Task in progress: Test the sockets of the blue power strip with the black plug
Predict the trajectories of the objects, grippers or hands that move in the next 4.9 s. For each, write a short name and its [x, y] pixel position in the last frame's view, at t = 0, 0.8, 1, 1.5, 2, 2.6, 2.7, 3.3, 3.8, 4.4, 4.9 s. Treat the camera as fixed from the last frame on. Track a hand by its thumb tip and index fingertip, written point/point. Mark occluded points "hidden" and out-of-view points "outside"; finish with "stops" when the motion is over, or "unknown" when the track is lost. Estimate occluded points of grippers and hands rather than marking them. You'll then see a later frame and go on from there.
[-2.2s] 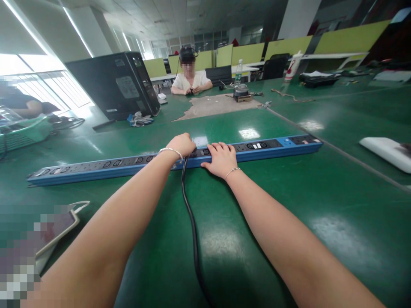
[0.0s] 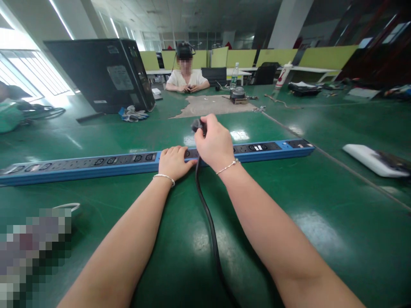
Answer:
black power plug with cord: [198, 126] [245, 145] [243, 145] [243, 146] [283, 136] [277, 142] [277, 142] [276, 143] [290, 140] [286, 142] [299, 132]
right hand: [203, 132]/[203, 126] [249, 146]/[246, 142] [246, 146]/[243, 143] [245, 149]/[242, 145] [284, 140]/[284, 133] [280, 145]/[280, 138] [280, 145]/[279, 139] [284, 142]/[282, 135] [294, 142]/[292, 136] [290, 145]/[290, 138] [304, 138]/[303, 130]

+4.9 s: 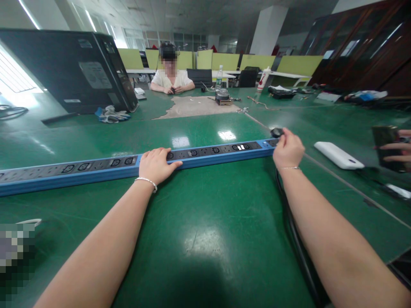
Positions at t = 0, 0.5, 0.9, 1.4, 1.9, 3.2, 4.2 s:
black power plug with cord: [276, 133] [259, 140] [258, 141] [256, 142] [256, 143] [229, 145] [231, 123]
right hand: [281, 138]/[280, 130] [264, 141]/[261, 136] [263, 142]/[260, 137] [261, 144]/[258, 140] [261, 146]/[259, 140] [232, 145]/[230, 141] [237, 123]/[232, 118]

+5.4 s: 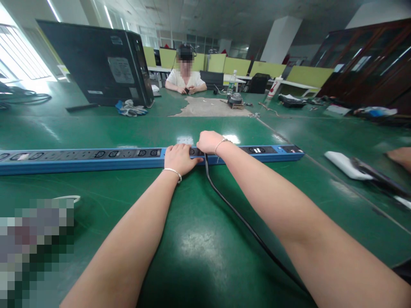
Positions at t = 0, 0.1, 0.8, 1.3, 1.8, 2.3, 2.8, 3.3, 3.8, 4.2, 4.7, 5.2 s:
black power plug with cord: [201, 147] [203, 148] [201, 151] [204, 151] [202, 150] [166, 138] [162, 149] [165, 152] [149, 138] [117, 146] [121, 149] [121, 149]
left hand: [201, 158]/[191, 148] [202, 158]/[191, 148] [202, 158]/[202, 142] [202, 153]/[206, 145] [199, 151]/[204, 146] [169, 141]/[167, 133] [166, 150]/[165, 144] [171, 155]/[168, 148] [152, 143]/[146, 135] [121, 148]/[115, 141] [125, 151]/[121, 143] [125, 152]/[121, 144]
right hand: [198, 147]/[201, 145] [199, 146]/[202, 145] [206, 147]/[202, 145] [218, 154]/[215, 147] [213, 158]/[213, 148] stops

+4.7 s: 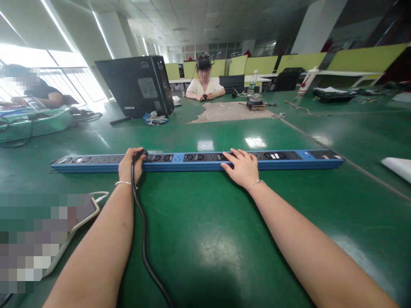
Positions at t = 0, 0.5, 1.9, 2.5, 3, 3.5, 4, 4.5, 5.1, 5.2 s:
black power plug with cord: [141, 155] [141, 154] [159, 148] [175, 153] [176, 156] [176, 157] [187, 150] [210, 151] [211, 156] [212, 157]
left hand: [144, 156]/[141, 150] [144, 157]/[142, 151] [159, 152]/[155, 144] [177, 156]/[175, 149] [178, 159]/[177, 152] [179, 160]/[177, 154] [187, 153]/[185, 144] [212, 154]/[210, 148] [214, 158]/[212, 153] [214, 158]/[214, 154]

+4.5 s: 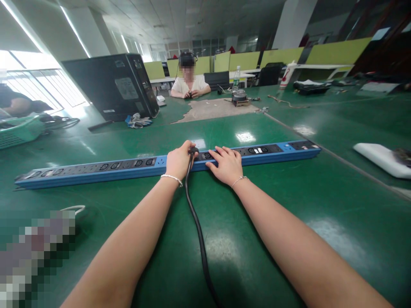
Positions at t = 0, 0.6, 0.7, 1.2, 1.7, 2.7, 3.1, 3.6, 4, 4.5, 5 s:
black power plug with cord: [194, 151] [195, 156] [197, 157] [194, 156] [194, 157] [245, 146] [244, 147] [242, 151] [270, 137] [281, 143] [278, 146]
left hand: [196, 154]/[194, 147] [198, 157]/[196, 153] [198, 158]/[198, 154] [192, 164]/[190, 147] [192, 162]/[191, 154] [200, 168]/[191, 153] stops
right hand: [207, 163]/[209, 152] [208, 163]/[210, 152] [208, 163]/[209, 151] [195, 166]/[193, 151] [193, 158]/[193, 154] [246, 145]/[243, 139] [243, 149]/[241, 141] [240, 153]/[237, 146] [270, 140]/[271, 132] [281, 143]/[278, 138] [276, 149]/[274, 142]

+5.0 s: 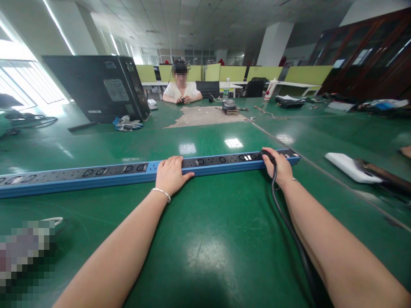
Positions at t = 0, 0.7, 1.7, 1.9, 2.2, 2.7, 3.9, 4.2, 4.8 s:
black power plug with cord: [265, 154] [277, 150] [274, 152] [273, 153] [274, 153] [268, 152] [270, 143] [238, 153] [233, 157]
right hand: [263, 157]/[261, 150] [278, 150]/[278, 145] [274, 153]/[271, 148] [273, 154]/[271, 149] [273, 154]/[272, 149] [269, 151]/[267, 147] [268, 147]/[267, 140] [239, 152]/[238, 148] [232, 159]/[230, 152]

